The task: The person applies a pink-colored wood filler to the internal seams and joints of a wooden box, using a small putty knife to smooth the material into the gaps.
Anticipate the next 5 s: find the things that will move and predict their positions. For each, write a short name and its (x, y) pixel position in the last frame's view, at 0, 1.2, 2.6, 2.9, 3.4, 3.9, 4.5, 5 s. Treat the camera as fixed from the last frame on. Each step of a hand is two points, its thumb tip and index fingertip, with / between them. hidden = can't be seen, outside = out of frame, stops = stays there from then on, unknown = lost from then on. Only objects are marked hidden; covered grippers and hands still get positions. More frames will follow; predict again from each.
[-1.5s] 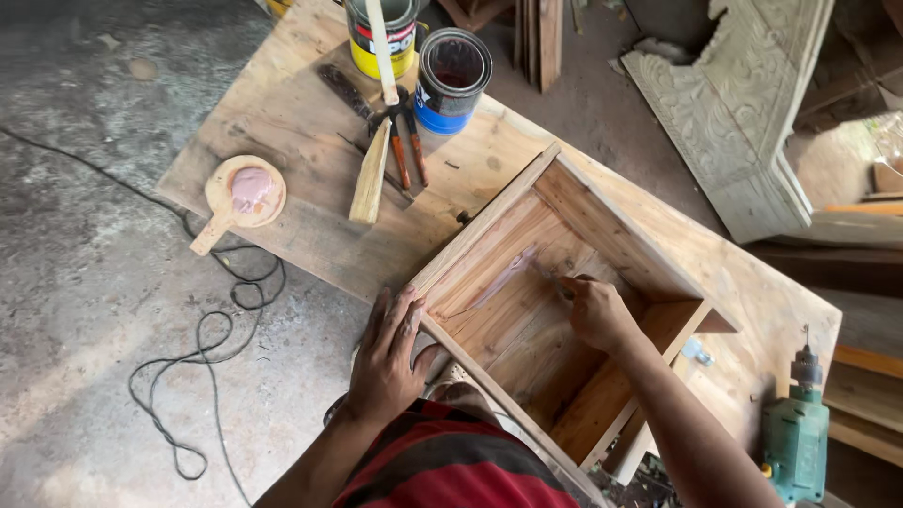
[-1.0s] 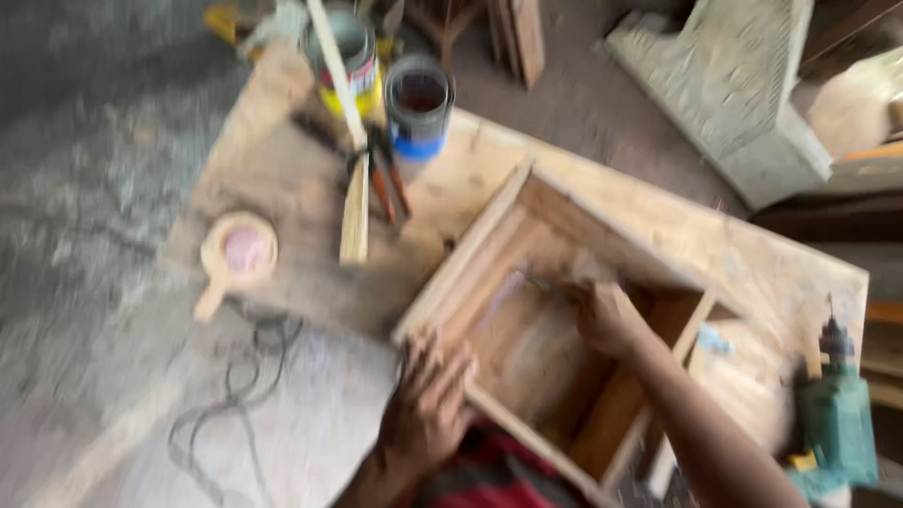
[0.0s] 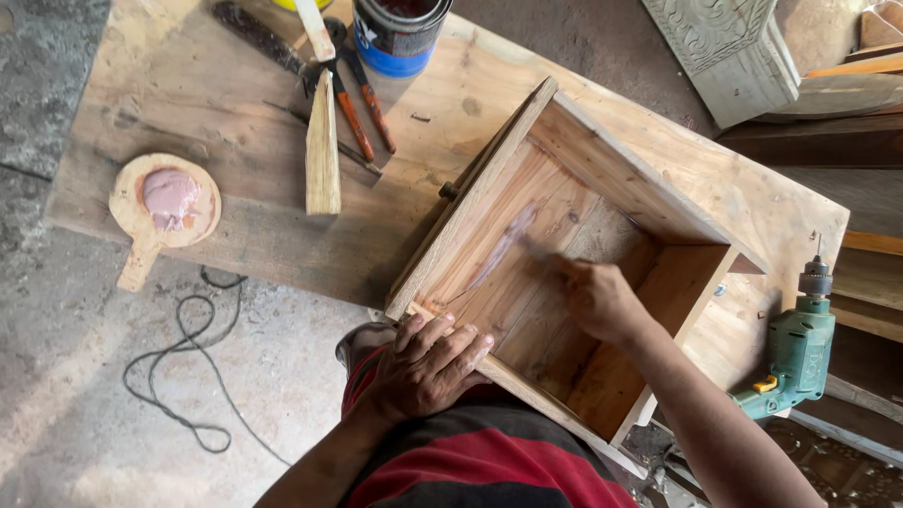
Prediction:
small putty knife: (545, 255) (575, 221) (584, 215) (594, 214) (564, 227) (579, 210) (581, 234) (592, 209)
right hand: (584, 279)/(551, 253) (595, 262)/(583, 247) (595, 243)/(587, 214) (609, 239)/(597, 207) (582, 247)/(572, 225) (592, 231)/(588, 205) (590, 250)/(572, 232) (616, 229)/(600, 200)

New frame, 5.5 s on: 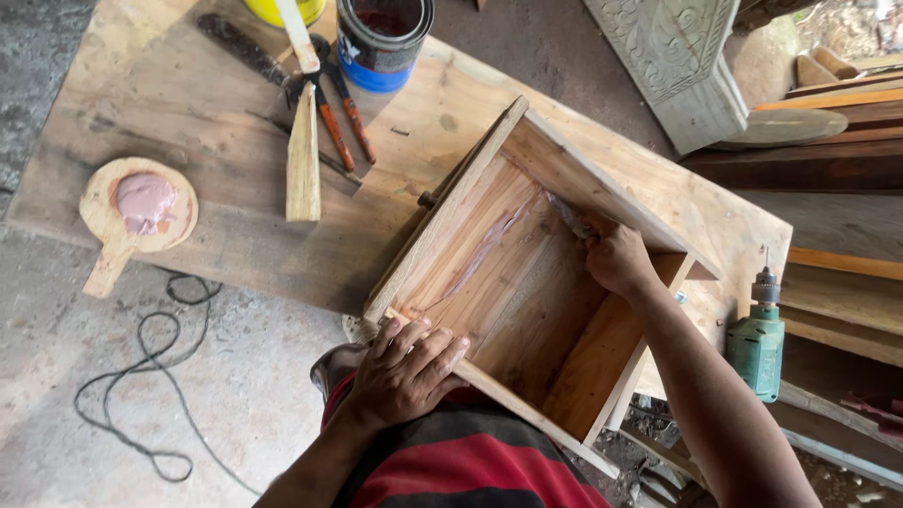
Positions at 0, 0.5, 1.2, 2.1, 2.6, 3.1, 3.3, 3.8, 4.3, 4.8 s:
small putty knife: (570, 217) (529, 250) (513, 272) (519, 277) (520, 284) (487, 307) (487, 302) (476, 316) (464, 331) (453, 323)
wooden drawer box: (533, 282) (534, 280) (539, 278) (550, 271) (550, 275) (548, 275) (551, 270) (551, 265) stops
left hand: (466, 378)/(465, 336) (467, 380)/(467, 340) (469, 384)/(466, 343) (451, 377)/(452, 355) (449, 377)/(454, 356) (448, 378)/(452, 359) (449, 380)/(448, 358) (429, 371)/(445, 359) stops
right hand: (593, 239)/(579, 215) (563, 260)/(541, 246) (543, 279)/(524, 264) (532, 307)/(513, 278) (543, 312)/(518, 280) (526, 332)/(498, 301) (527, 327)/(500, 299) (496, 350)/(485, 325) (496, 344)/(474, 329) (507, 344)/(469, 321)

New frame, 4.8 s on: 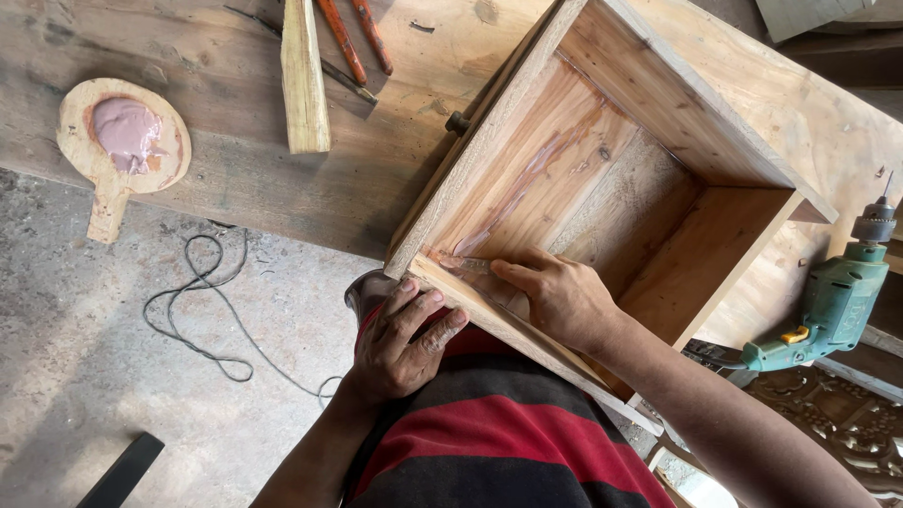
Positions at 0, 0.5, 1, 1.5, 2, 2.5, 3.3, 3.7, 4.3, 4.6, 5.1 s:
small putty knife: (477, 265) (480, 276) (489, 258) (526, 241) (503, 270) (501, 257) (494, 253) (486, 246) (485, 260) (485, 262) (486, 249)
right hand: (537, 290)/(495, 263) (521, 300)/(499, 274) (524, 302)/(501, 261) (554, 269)/(538, 242) (536, 296)/(510, 263) (534, 298)/(512, 249) (552, 240)/(495, 244) (538, 242)/(490, 236) (535, 308)/(506, 256) (535, 307)/(508, 252) (545, 276)/(507, 246)

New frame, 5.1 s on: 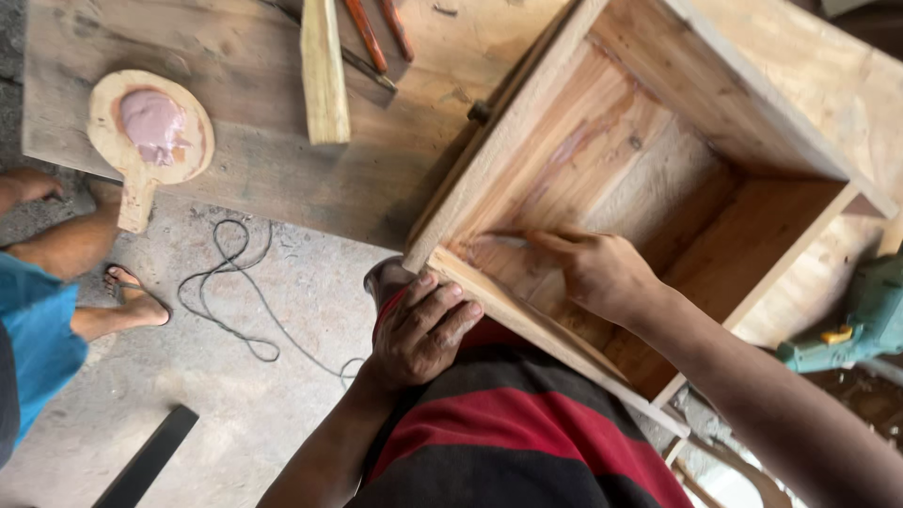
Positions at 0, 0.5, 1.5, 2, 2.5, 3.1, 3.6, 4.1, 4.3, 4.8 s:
small putty knife: (508, 240) (501, 235) (495, 243) (519, 247) (520, 261) (563, 288) (787, 289) (754, 268) (748, 268) (699, 230)
wooden drawer box: (632, 192) (645, 187) (638, 184) (636, 193) (641, 193) (633, 189) (655, 210) (659, 195) (646, 193) (625, 154)
claw hammer with wooden handle: hidden hidden hidden hidden hidden hidden (810, 314) (751, 262) (757, 269) (817, 304)
left hand: (467, 318)/(474, 306) (462, 319)/(473, 310) (461, 317)/(473, 310) (463, 317)/(474, 311) (461, 317)/(473, 312) (457, 312)/(471, 308) (464, 328)/(387, 264) (513, 291)/(414, 223) (486, 279)/(403, 206) (449, 165)/(411, 125)
right hand: (570, 269)/(531, 237) (563, 245)/(518, 224) (529, 250)/(496, 232) (568, 244)/(510, 247) (569, 256)/(523, 251) (624, 285)/(567, 275) (805, 303)/(812, 289) (718, 275)/(758, 268) (722, 276)/(752, 266) (689, 247)/(702, 240)

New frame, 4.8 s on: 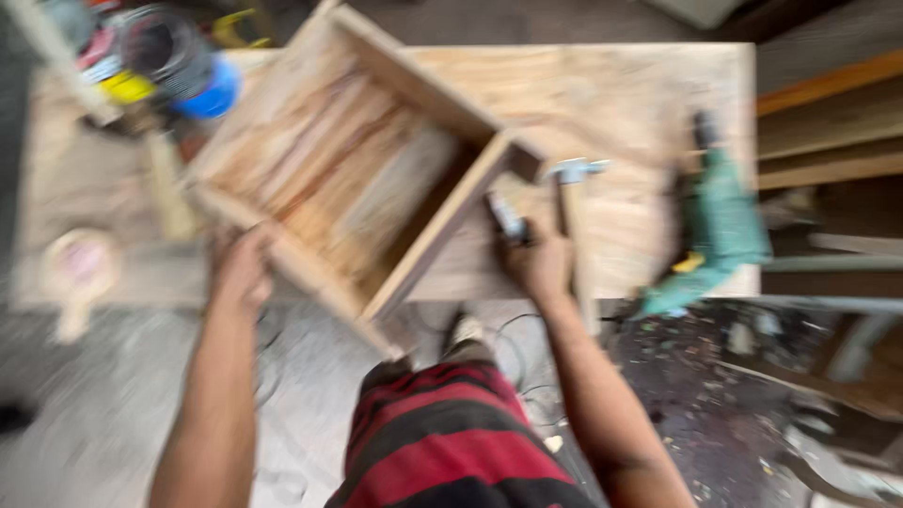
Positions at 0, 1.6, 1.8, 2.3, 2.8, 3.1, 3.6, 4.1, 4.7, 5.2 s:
small putty knife: (508, 219) hidden (463, 173) (337, 240) (311, 237) (294, 236) (287, 233) (306, 237) (289, 264) (356, 224)
round wooden paddle with pink filler: (82, 268) (82, 268) (84, 256) (152, 266) (253, 228) (246, 227) (243, 230) (239, 229) (239, 233) (164, 267)
left hand: (275, 221)/(263, 210) (169, 266)/(127, 244) (112, 295)/(59, 276) (157, 312)/(143, 288) (262, 273)/(221, 248) (253, 267)/(223, 249) (241, 269)/(219, 242) (234, 274)/(197, 231) (229, 277)/(192, 232) (167, 311)/(126, 296)
right hand: (508, 234)/(518, 226) (575, 214)/(576, 205) (473, 213)/(468, 202) (352, 254)/(346, 237) (338, 254)/(319, 227) (328, 256)/(300, 231) (317, 243)/(306, 231) (332, 248)/(318, 228) (317, 276)/(303, 253) (390, 230)/(365, 209)

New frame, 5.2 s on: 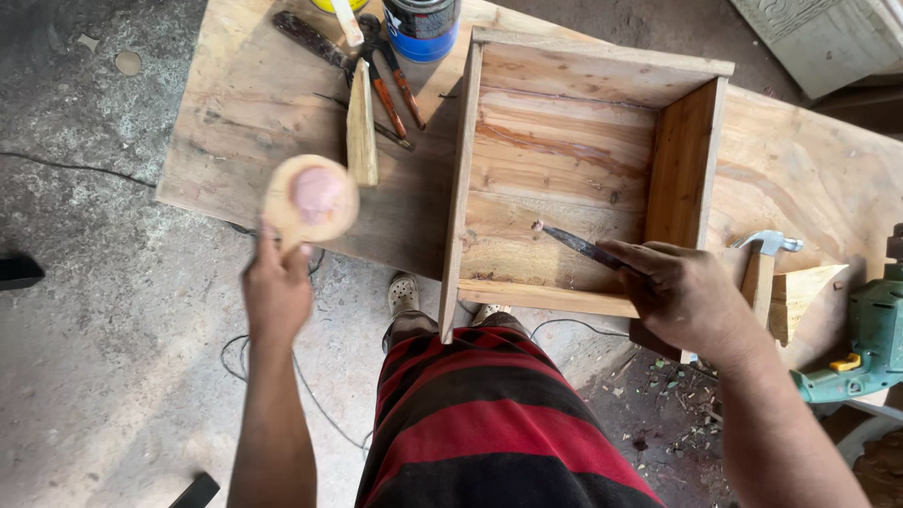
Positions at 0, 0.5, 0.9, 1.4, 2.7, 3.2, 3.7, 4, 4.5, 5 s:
small putty knife: (584, 247) (597, 211) (546, 213) (502, 212) (490, 158) (495, 155) (503, 157) (515, 183) (507, 210) (501, 195)
wooden drawer box: (578, 181) (578, 181) (598, 169) (586, 154) stops
round wooden paddle with pink filler: (310, 200) (260, 180) stops
left hand: (302, 248)/(259, 217) (333, 255)/(300, 229) (474, 294)/(440, 257) (451, 270)/(443, 254) (444, 268)/(436, 251) (444, 269)/(437, 254) (446, 268)/(439, 251) stops
right hand: (625, 268)/(605, 238) (646, 230)/(617, 207) (594, 204)/(554, 205) (550, 196)/(523, 201) (533, 136)/(509, 152) (551, 127)/(526, 144) (538, 136)/(509, 152) (550, 199)/(510, 181) (522, 228)/(495, 211) (515, 217)/(499, 202)

